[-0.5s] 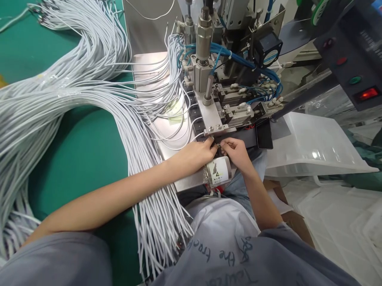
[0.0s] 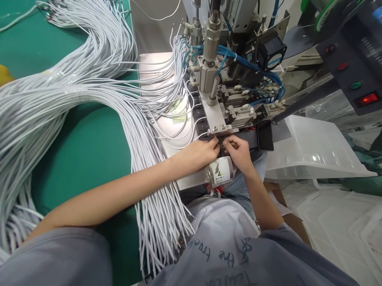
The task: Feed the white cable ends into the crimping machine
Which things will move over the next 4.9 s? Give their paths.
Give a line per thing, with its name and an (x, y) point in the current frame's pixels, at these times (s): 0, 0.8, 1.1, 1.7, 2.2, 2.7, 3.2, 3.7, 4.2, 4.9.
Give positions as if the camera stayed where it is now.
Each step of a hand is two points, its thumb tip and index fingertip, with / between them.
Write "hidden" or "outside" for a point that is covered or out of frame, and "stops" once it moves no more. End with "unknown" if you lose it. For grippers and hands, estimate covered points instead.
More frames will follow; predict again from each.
white cable: (220, 143) (220, 144) (218, 146) (215, 148) (209, 138) (202, 134) stops
white cable: hidden hidden hidden hidden hidden hidden (240, 169) (236, 166) (233, 160) (221, 145)
left hand: (209, 151)/(214, 149) (210, 152)/(213, 150) (205, 153)/(206, 156) (200, 150)/(201, 154) (195, 141)/(197, 145) (241, 184)/(236, 183) (243, 177)/(240, 177) (235, 170)/(235, 173) (221, 157)/(221, 162) (209, 151)/(211, 152)
right hand: (222, 141)/(222, 144) (221, 143)/(223, 146) (221, 142)/(226, 149) (236, 144)/(235, 150) (181, 196)/(177, 179) unknown

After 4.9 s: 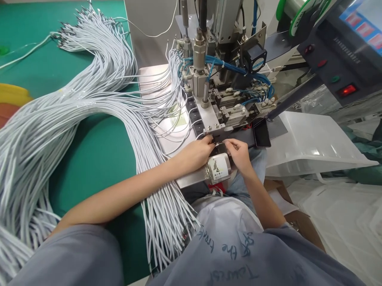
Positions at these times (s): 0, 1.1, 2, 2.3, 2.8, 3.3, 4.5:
white cable: (218, 144) (217, 144) (204, 144) (205, 144) (204, 144) (204, 145) (196, 157)
left hand: (207, 150)/(209, 151) (204, 151)/(215, 145) (190, 150)/(194, 154) (189, 150)/(193, 154) (191, 151)/(194, 154) (191, 151)/(194, 153) outside
right hand: (225, 142)/(221, 144) (218, 141)/(218, 144) (310, 68)/(322, 54) (341, 38)/(370, 21) (267, 122)/(260, 116) (205, 169)/(198, 169) (206, 178)/(199, 177)

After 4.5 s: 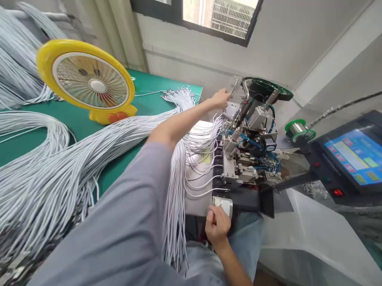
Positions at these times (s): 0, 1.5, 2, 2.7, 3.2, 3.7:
bunch of white cables: (206, 138) (206, 138) (205, 138) (195, 131) (201, 137) (202, 134)
left hand: (224, 104)/(230, 99) (228, 100)/(229, 97) (220, 131)/(217, 117) (206, 123)/(205, 112) (205, 147)/(209, 134) (206, 143)/(209, 132)
right hand: (212, 212)/(208, 209) (210, 214)/(206, 209) (212, 215)/(208, 210) (212, 213)/(208, 209) (197, 208)/(194, 200) (160, 217)/(162, 194)

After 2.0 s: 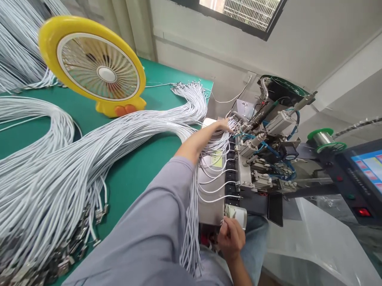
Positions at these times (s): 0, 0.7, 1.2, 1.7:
bunch of white cables: (220, 139) (210, 131) (219, 140) (220, 137)
left hand: (233, 132)/(230, 117) (219, 122)/(218, 111) (218, 149)/(221, 135) (219, 145)/(222, 133)
right hand: (226, 224)/(222, 219) (226, 222)/(222, 218) (213, 218)/(209, 208) (173, 224)/(175, 198)

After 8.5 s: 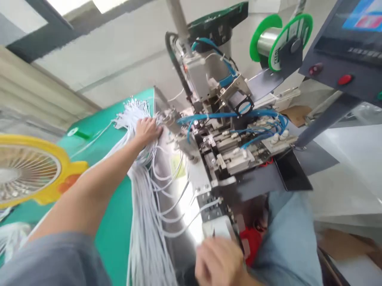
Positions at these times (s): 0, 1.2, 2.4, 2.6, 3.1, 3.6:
white cable: (213, 234) (218, 204) (215, 207) (214, 207) (218, 210) (220, 211)
left hand: (162, 126)/(159, 123) (199, 216)/(202, 218) (205, 220)/(204, 223) (202, 220)/(199, 225) (200, 224)/(203, 219) (203, 223)/(208, 218)
right hand: (201, 251)/(197, 259) (231, 197)/(235, 205) (263, 227)/(257, 233) (253, 250)/(250, 256) (246, 261)/(241, 264) outside/(190, 285)

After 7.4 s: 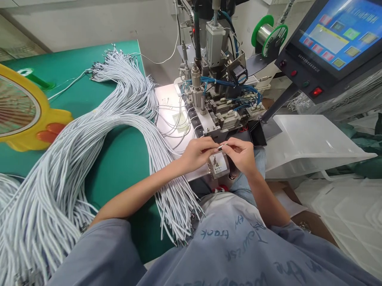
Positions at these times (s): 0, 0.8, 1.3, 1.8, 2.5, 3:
white cable: (220, 147) (218, 147) (215, 144) (215, 144) (215, 144) (212, 146)
left hand: (220, 150)/(222, 152) (218, 150)/(217, 153) (209, 150)/(213, 146) (205, 152)/(215, 145) (207, 151)/(213, 146) (202, 152)/(202, 156)
right hand: (221, 147)/(219, 149) (221, 144)/(218, 150) (219, 143)/(218, 146) (217, 143)/(219, 145) (216, 141)/(220, 146) (220, 141)/(215, 142)

